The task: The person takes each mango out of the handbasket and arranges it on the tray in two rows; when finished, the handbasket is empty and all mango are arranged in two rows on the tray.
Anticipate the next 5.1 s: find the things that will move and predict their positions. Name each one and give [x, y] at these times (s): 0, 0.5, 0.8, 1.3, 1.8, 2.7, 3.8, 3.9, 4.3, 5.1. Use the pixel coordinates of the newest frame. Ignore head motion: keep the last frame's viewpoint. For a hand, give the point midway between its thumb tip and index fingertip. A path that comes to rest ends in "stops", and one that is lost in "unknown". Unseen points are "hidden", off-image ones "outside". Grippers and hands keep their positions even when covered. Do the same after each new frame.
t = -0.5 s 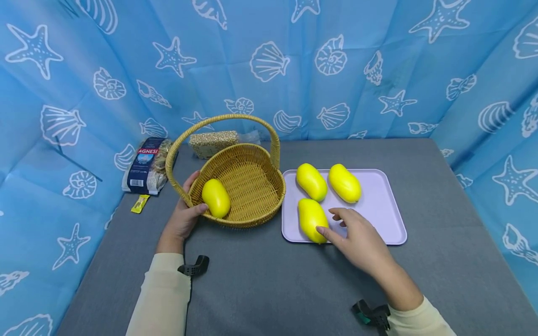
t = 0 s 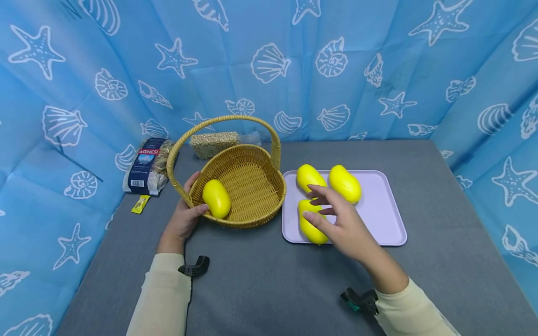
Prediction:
yellow mango: [217, 199] [217, 199] [217, 199] [217, 199] [216, 200] [216, 205] [228, 197] [233, 198] [259, 204] [307, 211]
right hand: [312, 200] [278, 184] [252, 183] [228, 181] [221, 189] [222, 200] [237, 198] [242, 199] [268, 206] [316, 214]

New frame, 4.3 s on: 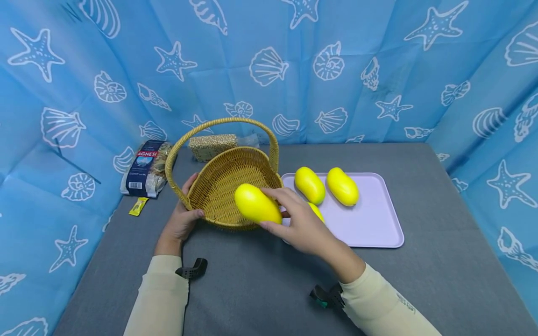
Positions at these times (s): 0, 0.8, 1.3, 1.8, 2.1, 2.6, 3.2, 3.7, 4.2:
yellow mango: [257, 205] [305, 213] [335, 208] [343, 219] stops
right hand: [266, 208] [314, 215] [344, 212] [351, 219] stops

